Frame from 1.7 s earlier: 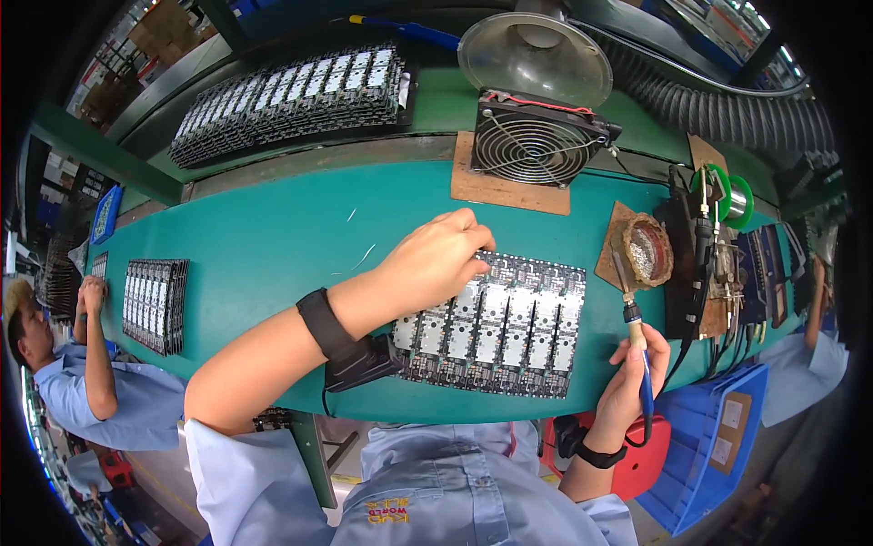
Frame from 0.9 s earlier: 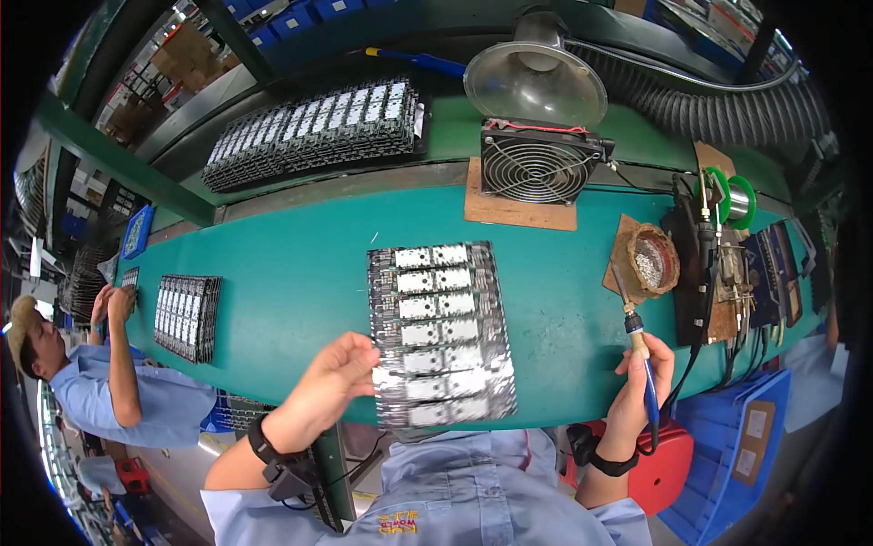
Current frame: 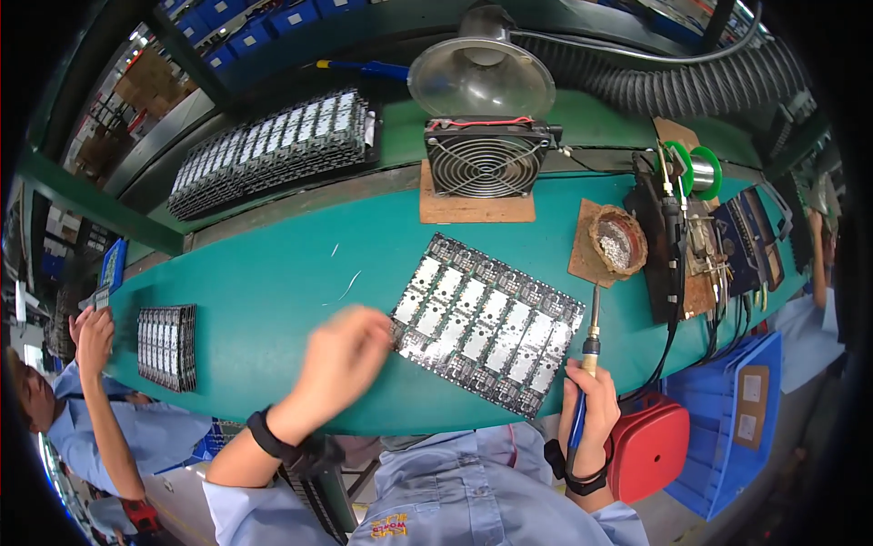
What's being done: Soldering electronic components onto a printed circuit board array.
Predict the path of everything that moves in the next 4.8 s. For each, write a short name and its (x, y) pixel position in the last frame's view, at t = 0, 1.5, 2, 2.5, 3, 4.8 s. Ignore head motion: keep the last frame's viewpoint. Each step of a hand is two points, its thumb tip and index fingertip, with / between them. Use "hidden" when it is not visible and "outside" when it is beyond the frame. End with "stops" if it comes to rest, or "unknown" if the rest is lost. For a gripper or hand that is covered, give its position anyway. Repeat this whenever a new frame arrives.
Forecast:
black and white circuit board panel: (484, 324) (439, 339) stops
blue-handled soldering iron: (589, 363) (535, 366) (542, 360) (578, 374) (545, 368) (533, 374)
short piece of solder wire: (349, 285) (503, 405) (488, 383) hidden hidden hidden
left hand: (386, 340)/(385, 323) (473, 415)/(487, 402) (466, 403)/(467, 392) (435, 333)/(429, 329) (433, 345)/(425, 344) unknown
right hand: (565, 379)/(572, 369) (499, 419)/(525, 395) (502, 407)/(524, 386) (581, 390)/(595, 372) (545, 391)/(542, 375) (530, 394)/(524, 374)

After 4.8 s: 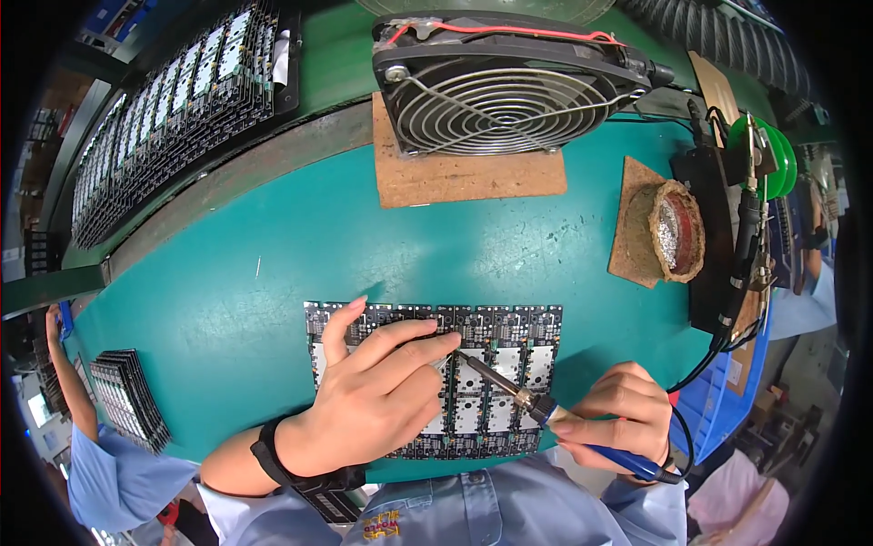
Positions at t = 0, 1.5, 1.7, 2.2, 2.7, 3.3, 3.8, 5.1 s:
blue-handled soldering iron: (559, 418) (560, 420) (554, 422) (540, 435) (538, 434) (678, 350) (530, 416) (586, 418)
short piece of solder wire: hidden (452, 355) (449, 355) hidden hidden hidden (492, 453) hidden
right hand: (554, 435)/(552, 430) (561, 446)/(570, 428) (558, 444)/(558, 434) (542, 452)/(543, 442) (538, 454)/(541, 443) (643, 396)/(658, 366) (492, 454)/(511, 449) (585, 446)/(598, 428)

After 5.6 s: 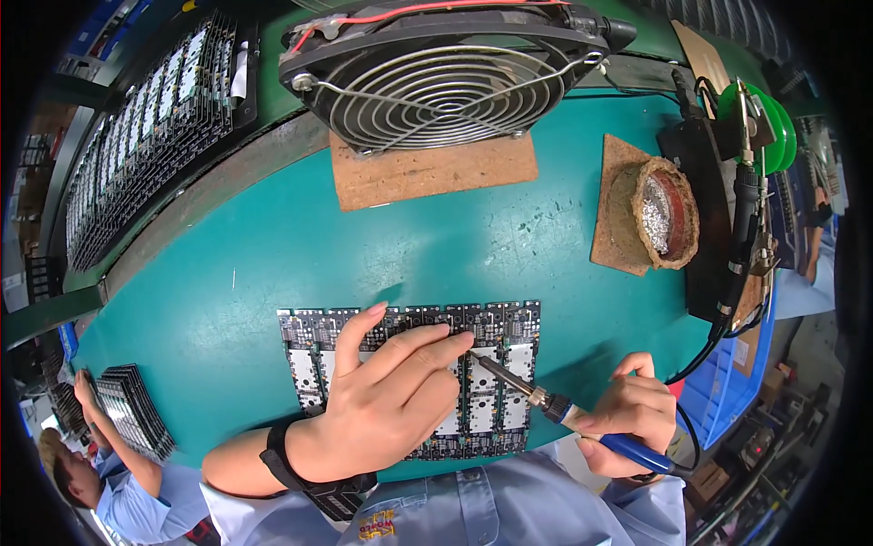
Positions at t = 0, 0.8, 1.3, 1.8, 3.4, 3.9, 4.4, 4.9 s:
blue-handled soldering iron: (572, 415) (562, 427) (563, 431) (663, 369) (593, 420) (589, 421) (661, 395) (599, 432)
left hand: (435, 379)/(427, 393) (431, 381)/(421, 404) (428, 381)/(423, 398) (434, 384)/(423, 396) (461, 372)/(458, 387) (455, 378)/(451, 392) (456, 377)/(453, 391) (465, 375)/(460, 378)
right hand: (572, 433)/(580, 429) (561, 442)/(561, 441) (568, 448)/(571, 442) (642, 388)/(673, 353) (589, 436)/(599, 423) (579, 432)/(588, 429) (631, 416)/(662, 397) (595, 450)/(605, 439)

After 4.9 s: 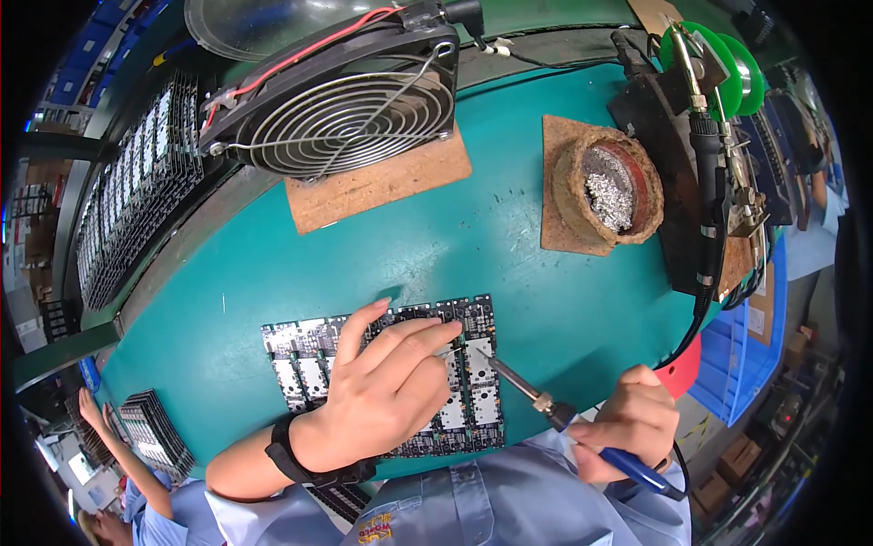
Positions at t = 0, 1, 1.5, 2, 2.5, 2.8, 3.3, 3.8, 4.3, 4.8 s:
blue-handled soldering iron: (576, 425) (538, 437) (539, 434) (594, 423) (517, 405) (528, 407) (579, 430) (558, 419) (553, 421) (578, 434)
short piece of solder wire: hidden (420, 363) (426, 368) (432, 373) (480, 443) (483, 434) (446, 357) stops
left hand: (435, 374)/(426, 376) (396, 370)/(397, 375) (403, 382)/(407, 372) (415, 383)/(416, 382) (458, 446)/(461, 444) (461, 442)/(462, 442) (428, 371)/(427, 375) stops
right hand: (574, 443)/(580, 431) (539, 450)/(533, 443) (552, 441)/(545, 439) (583, 422)/(595, 414) (494, 436)/(510, 420) (500, 429)/(516, 425) (579, 448)/(596, 421) (564, 433)/(566, 423) (565, 438)/(556, 434) (571, 450)/(582, 437)

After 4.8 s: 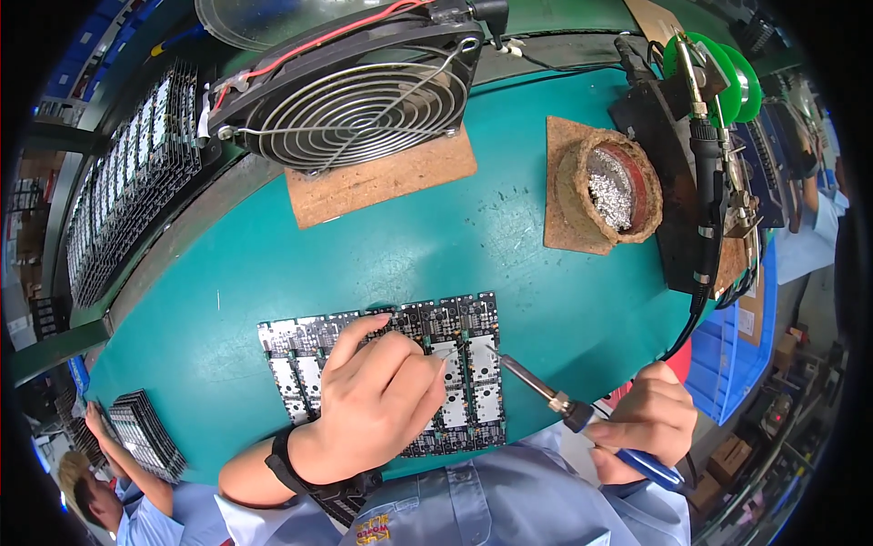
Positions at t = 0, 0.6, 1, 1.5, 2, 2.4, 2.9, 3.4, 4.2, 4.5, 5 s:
blue-handled soldering iron: (592, 426) (800, 359) (835, 229) (822, 216) (823, 194) stops
black soldering iron with feed tube: (708, 164) (708, 164) (708, 164) (708, 164) (708, 164) (708, 164) (708, 164) (708, 164) (708, 164) (708, 164) (693, 176)
left hand: (430, 369)/(432, 369) (415, 362)/(410, 371) (300, 437)/(290, 447) (304, 428)/(292, 430) (320, 416)/(307, 422) (326, 421)/(312, 427) (348, 422)/(340, 428) (361, 425)/(353, 433) (321, 464)/(312, 470) (325, 449)/(321, 458) (260, 444)/(263, 450)
right hand: (575, 446)/(587, 432) (793, 368)/(792, 345) (823, 223)/(819, 210) (813, 213)/(801, 188) (811, 187)/(799, 162) (817, 266)/(808, 245) (773, 187)/(753, 163) (763, 170)/(744, 156) (808, 271)/(797, 252) (759, 414)/(758, 396) (708, 223)/(682, 194)

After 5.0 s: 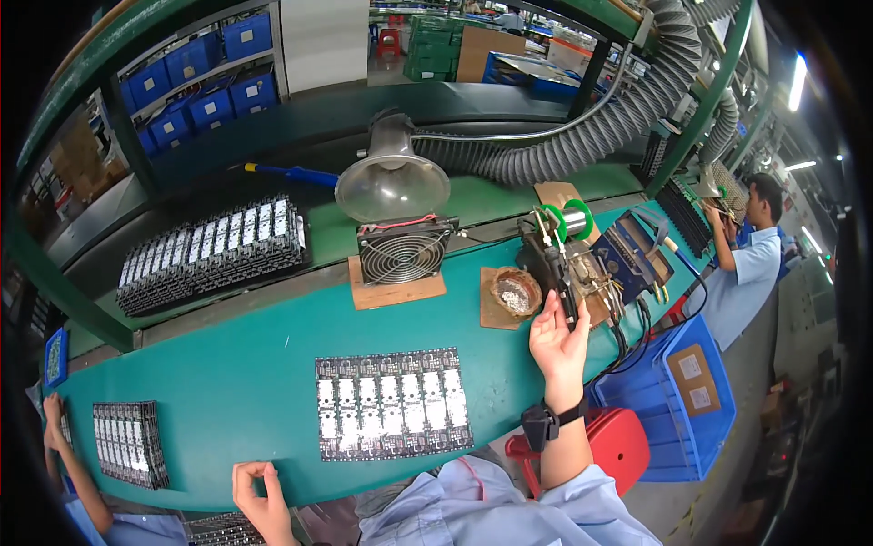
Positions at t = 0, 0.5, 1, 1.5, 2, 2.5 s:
black soldering iron with feed tube: (559, 277) (560, 342) (551, 340) (526, 353) (544, 353) (543, 351)
short piece of solder wire: hidden hidden (290, 440) (294, 388) (301, 333) (301, 333)
left hand: (268, 466)/(267, 474) (274, 447)/(271, 452) (285, 455)/(280, 455) (295, 368)/(289, 362) (302, 391)/(302, 390) (300, 386)/(310, 396)
right hand: (581, 301)/(559, 292) (592, 378)/(585, 352) (582, 375)/(575, 352) (560, 385)/(555, 363) (577, 376)/(571, 357) (571, 368)/(572, 347)

